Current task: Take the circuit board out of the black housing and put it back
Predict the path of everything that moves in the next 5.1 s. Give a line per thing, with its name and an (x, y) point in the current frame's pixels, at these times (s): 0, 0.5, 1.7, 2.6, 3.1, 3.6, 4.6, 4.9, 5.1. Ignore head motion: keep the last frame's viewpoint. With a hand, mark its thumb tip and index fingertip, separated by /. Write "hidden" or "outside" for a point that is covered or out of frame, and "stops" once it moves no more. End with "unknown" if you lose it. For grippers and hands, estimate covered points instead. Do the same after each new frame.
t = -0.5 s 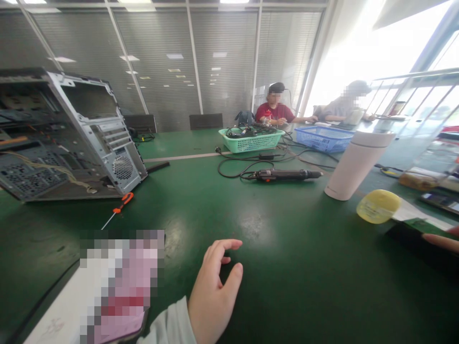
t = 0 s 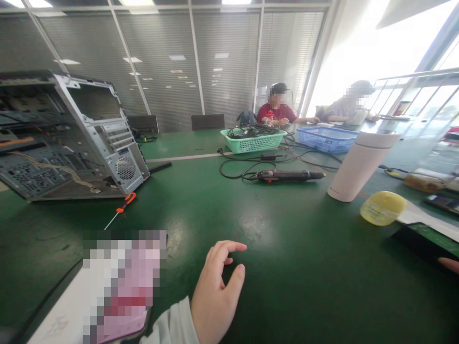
green circuit board with display: hidden hidden hidden hidden (259, 249) (267, 252) (261, 266) (250, 262) (231, 243)
black housing: hidden hidden (263, 264) (269, 245) (266, 250) (276, 252) (283, 279) (279, 282) (275, 273)
left hand: (240, 266)/(246, 253) (239, 265)/(240, 246) (230, 251)/(234, 238) (231, 250)/(243, 246) (247, 263)/(241, 244) (253, 267)/(245, 259) (258, 277)/(259, 273) (238, 254)/(244, 260) (215, 240)/(225, 243)

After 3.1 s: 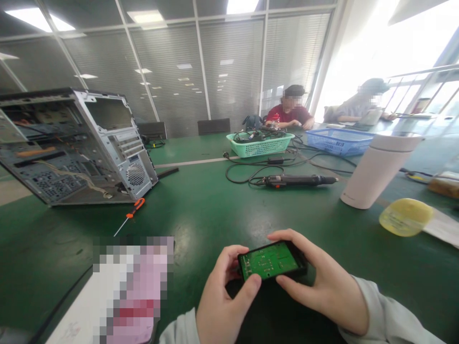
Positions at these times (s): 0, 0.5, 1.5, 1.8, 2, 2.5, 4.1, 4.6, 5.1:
green circuit board with display: (268, 261) (276, 264) (270, 279) (259, 274) (238, 252) (230, 249) (229, 246) (230, 247) (235, 247)
black housing: (275, 264) (287, 267) (297, 298) (292, 302) (287, 291) (289, 234) hidden hidden outside
left hand: (255, 275)/(248, 254) (261, 280)/(253, 271) (267, 291)/(268, 286) (246, 265)/(252, 272) (221, 249)/(232, 252) (219, 248)/(234, 253) (221, 246)/(234, 252) (221, 243)/(237, 252) (224, 248)/(242, 259)
right hand: (281, 271)/(268, 242) (274, 269)/(277, 246) (274, 266)/(273, 267) (273, 265)/(266, 233) (275, 249)/(269, 239) (286, 226)/(280, 226) unknown

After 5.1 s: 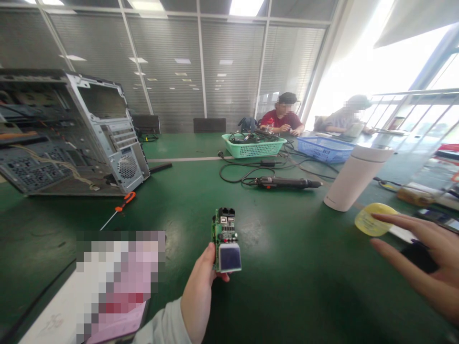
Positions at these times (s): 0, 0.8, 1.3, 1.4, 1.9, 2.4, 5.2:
green circuit board with display: (227, 241) (244, 262) (256, 244) (256, 243) (261, 240) (280, 246) hidden
left hand: (217, 240)/(232, 252) (251, 272)/(241, 251) (246, 270)/(233, 239) (244, 270)/(234, 240) (239, 270)/(234, 242) (240, 269)/(239, 247) (237, 273)/(248, 265)
right hand: (368, 240)/(367, 218) (245, 273)/(241, 251) (259, 251)/(261, 244) (257, 252)/(257, 237) (268, 232)/(248, 237) (277, 246)/(261, 254) unknown

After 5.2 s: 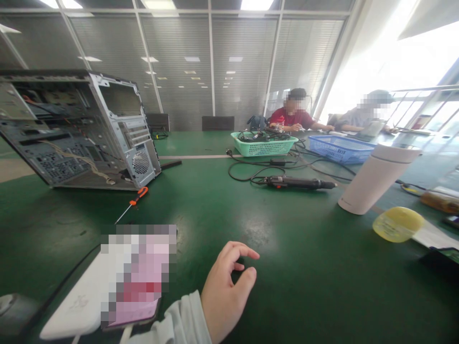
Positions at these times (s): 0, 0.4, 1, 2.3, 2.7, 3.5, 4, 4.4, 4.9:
green circuit board with display: hidden hidden (261, 247) hidden hidden (278, 273) (279, 265) stops
black housing: hidden hidden (264, 252) (276, 279) (274, 259) (281, 276) (282, 268) (283, 269) (283, 295)
left hand: (249, 270)/(259, 262) (250, 274)/(250, 242) (252, 262)/(243, 240) (240, 245)/(242, 276) (254, 261)/(250, 242) (250, 290)/(262, 283) (258, 273)/(258, 260) (257, 266)/(258, 258) (257, 265)/(258, 264)

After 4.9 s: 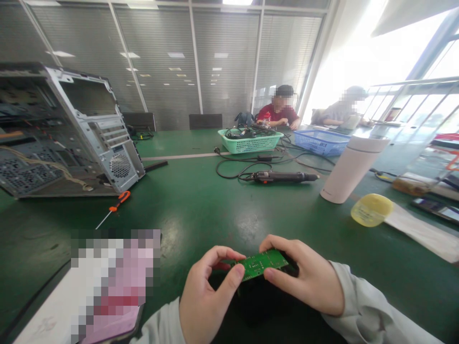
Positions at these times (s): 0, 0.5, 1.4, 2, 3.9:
green circuit board with display: (261, 265) (260, 289) (214, 239) (220, 244) (218, 247)
black housing: (264, 291) (276, 309) (270, 252) (271, 248) (413, 253)
left hand: (239, 264)/(241, 262) (264, 305)/(252, 304) (211, 237)/(228, 244) (216, 237)/(230, 247) (211, 236)/(229, 248)
right hand: (263, 268)/(266, 266) (265, 295)/(255, 274) (261, 237)/(263, 236) (268, 231)/(248, 262) (351, 250)/(346, 220)

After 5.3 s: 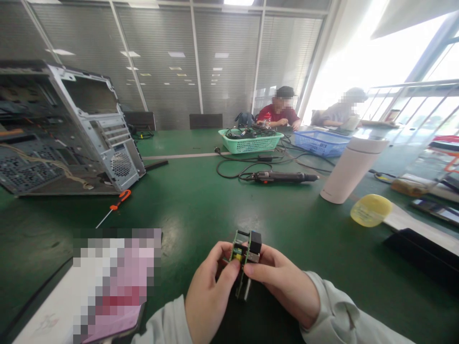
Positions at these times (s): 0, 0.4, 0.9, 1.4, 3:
left hand: (239, 256)/(243, 259) (240, 261)/(245, 259) (237, 264)/(243, 245) (239, 275)/(243, 255) (232, 252)/(235, 253)
right hand: (241, 268)/(234, 258) (242, 266)/(235, 258) (246, 267)/(243, 259) (249, 273)/(247, 263) (253, 251)/(244, 252)

